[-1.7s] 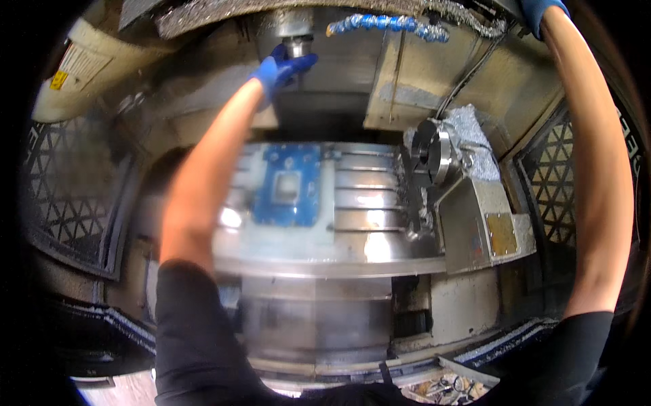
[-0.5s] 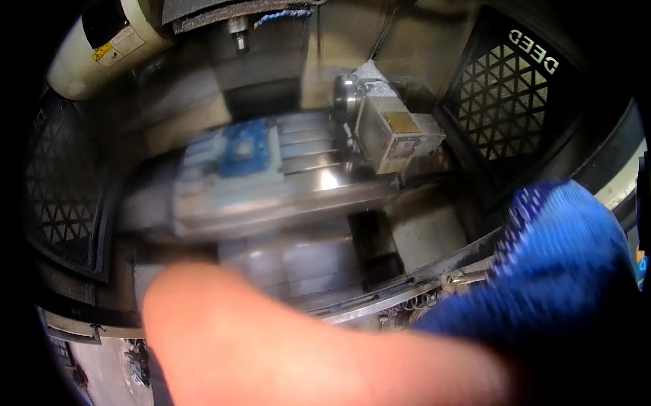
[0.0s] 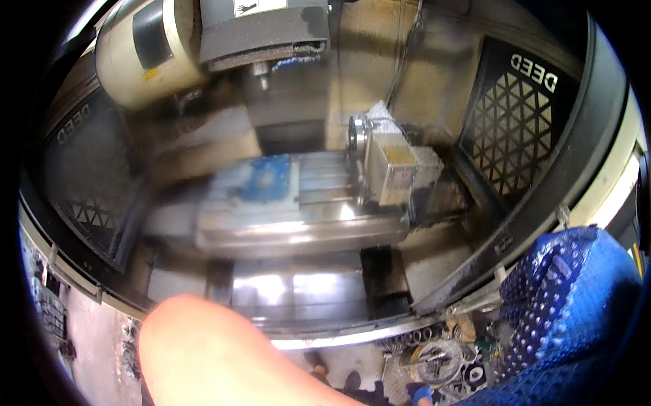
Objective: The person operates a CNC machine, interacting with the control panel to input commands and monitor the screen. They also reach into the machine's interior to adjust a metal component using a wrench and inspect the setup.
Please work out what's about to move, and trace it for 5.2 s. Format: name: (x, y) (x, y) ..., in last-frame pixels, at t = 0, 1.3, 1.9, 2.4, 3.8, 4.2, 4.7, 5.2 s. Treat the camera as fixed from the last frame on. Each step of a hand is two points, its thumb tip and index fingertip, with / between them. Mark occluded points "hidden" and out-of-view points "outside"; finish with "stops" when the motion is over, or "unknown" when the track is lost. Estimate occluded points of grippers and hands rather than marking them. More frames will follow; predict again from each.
left hand: (371, 343)/(381, 331) (300, 311)/(304, 314) (287, 325)/(289, 326) (305, 323)/(304, 325) (293, 332)/(293, 333) (301, 326)/(301, 327) (300, 330)/(302, 329) (296, 332)/(298, 331)
right hand: (377, 279)/(383, 271) (499, 353)/(493, 353) (516, 341)/(516, 336) (517, 340)/(511, 336) (534, 360)/(529, 356) (578, 386)/(573, 383) unknown

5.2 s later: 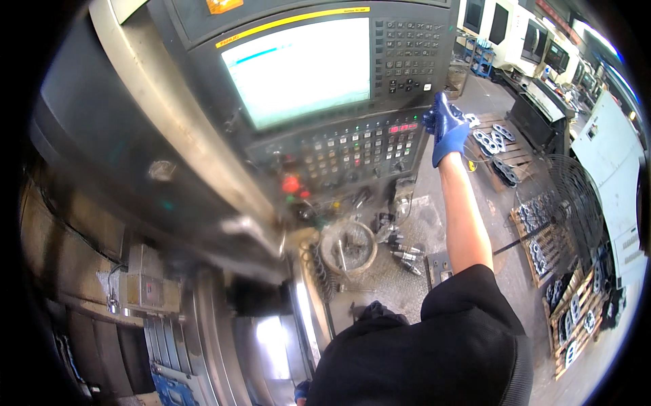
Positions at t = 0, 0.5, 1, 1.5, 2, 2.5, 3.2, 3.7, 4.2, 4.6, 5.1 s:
right hand: (438, 94)/(432, 105) (430, 89)/(425, 102) (427, 95)/(422, 102) (427, 92)/(423, 106) (416, 74)/(417, 94) (418, 65)/(416, 85) (423, 69)/(424, 91) (412, 47)/(412, 67) (425, 38)/(421, 55) (429, 43)/(424, 60) (415, 93)/(411, 110)

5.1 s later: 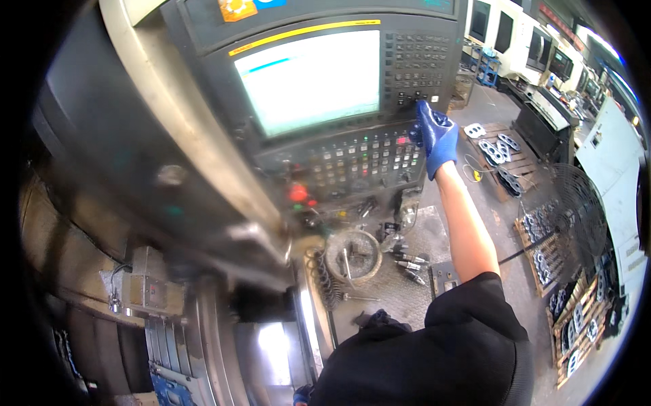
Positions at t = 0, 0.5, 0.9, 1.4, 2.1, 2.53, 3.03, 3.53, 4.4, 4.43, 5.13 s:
right hand: (421, 103)/(417, 120) (420, 101)/(416, 115) (420, 101)/(415, 116) (411, 116)/(407, 132) (341, 192)/(332, 193) (363, 184)/(356, 190) (348, 206)/(353, 202) (302, 235)/(298, 208) (373, 183)/(379, 182) (374, 180)/(377, 179) (379, 166)/(378, 170)

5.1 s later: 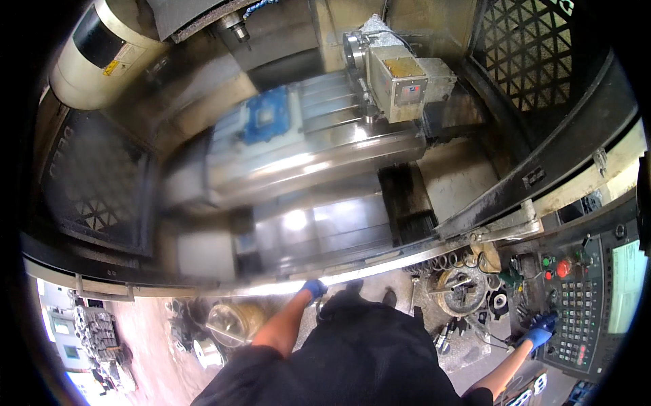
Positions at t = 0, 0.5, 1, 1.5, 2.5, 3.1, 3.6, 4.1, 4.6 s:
left hand: (323, 288)/(325, 291) (323, 287)/(324, 289) (325, 291)/(325, 289) (326, 287)/(324, 290) (314, 283)/(319, 281) (313, 274)/(314, 272) (310, 277)/(311, 274) (309, 275)/(308, 273) (317, 262)/(319, 266)
right hand: (550, 314)/(546, 312) (553, 312)/(548, 310) (550, 313)/(547, 311) (550, 315)/(548, 314) (549, 308)/(543, 314) (530, 287)/(526, 288) (543, 264)/(532, 262) (546, 284)/(539, 293) (548, 305)/(535, 302)

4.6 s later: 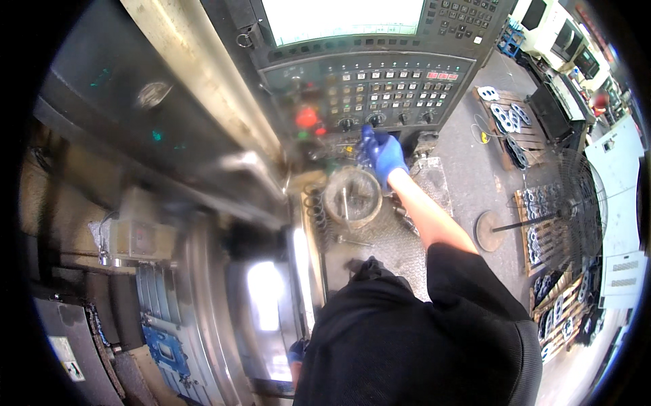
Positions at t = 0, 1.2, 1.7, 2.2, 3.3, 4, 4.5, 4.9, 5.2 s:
handheld CNC jog pendant with handwheel: (424, 144) (424, 144) (424, 144) (424, 144) (424, 144) (428, 165) (261, 309) (215, 388) outside
left hand: (302, 338)/(306, 337) (319, 345)/(320, 344) (344, 360)/(344, 358) (326, 352)/(326, 350) (340, 366)/(337, 362) (302, 346)/(302, 342) (301, 309)/(286, 292) (241, 384)/(242, 341) outside/(230, 367)
right hand: (367, 125)/(362, 139) (355, 178)/(355, 184) (316, 186)/(315, 191) (352, 147)/(345, 158) (351, 202)/(352, 207) (411, 187)/(411, 193) (310, 309)/(316, 298) (288, 350)/(280, 342) (265, 386)/(252, 382)

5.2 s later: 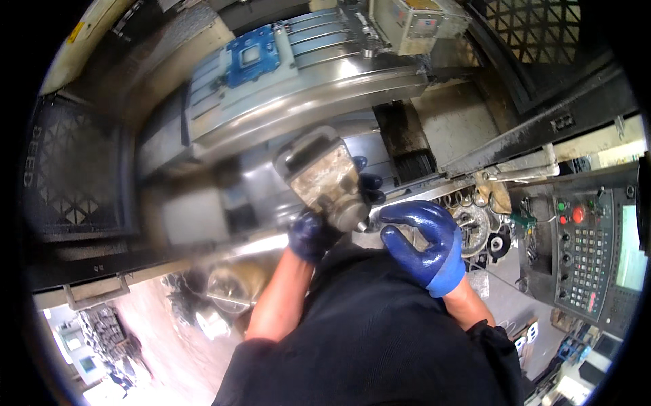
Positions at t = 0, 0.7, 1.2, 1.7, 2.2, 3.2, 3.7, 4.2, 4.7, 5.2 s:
handheld CNC jog pendant with handwheel: (325, 181) (210, 184) (233, 142) (313, 112) (376, 104) (309, 77) (287, 71) (288, 70) stops
left hand: (319, 203)/(357, 163) (295, 206)/(309, 170) (303, 203)/(313, 167) (345, 189)/(338, 171) (399, 175)/(379, 148) (338, 113)/(342, 106) (314, 104)/(315, 98) (314, 101)/(317, 97) stops
right hand: (388, 234)/(389, 214) (310, 220)/(316, 206) (321, 217)/(319, 201) (352, 201)/(349, 189) (397, 188)/(399, 180) (342, 122)/(343, 119) (318, 112)/(320, 110) (321, 107)/(324, 104) stops

